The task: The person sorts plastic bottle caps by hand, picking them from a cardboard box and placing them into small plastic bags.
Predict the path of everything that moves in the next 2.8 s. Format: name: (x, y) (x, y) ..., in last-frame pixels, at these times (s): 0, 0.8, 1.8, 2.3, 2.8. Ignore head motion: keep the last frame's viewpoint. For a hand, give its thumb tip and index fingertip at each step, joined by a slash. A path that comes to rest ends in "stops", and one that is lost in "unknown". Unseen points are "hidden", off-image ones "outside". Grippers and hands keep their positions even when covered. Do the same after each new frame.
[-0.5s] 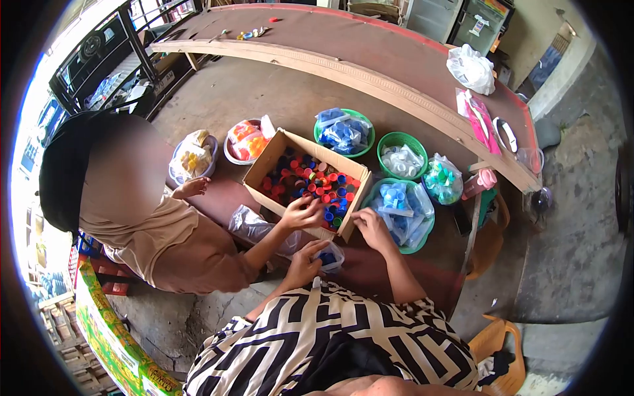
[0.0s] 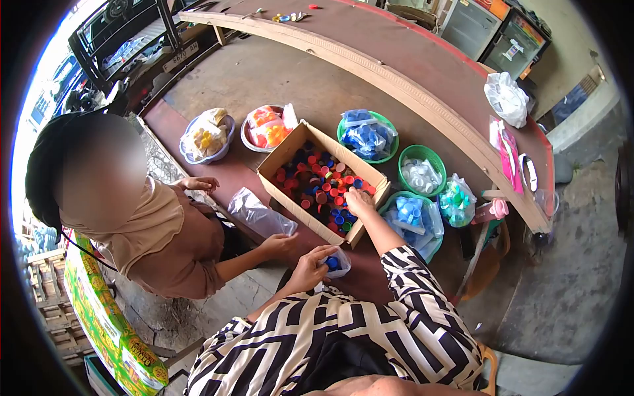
right hand: (347, 194)/(347, 193) (357, 208)/(356, 209) (344, 202)/(347, 197) (353, 205)/(349, 206) (339, 217)/(341, 210)

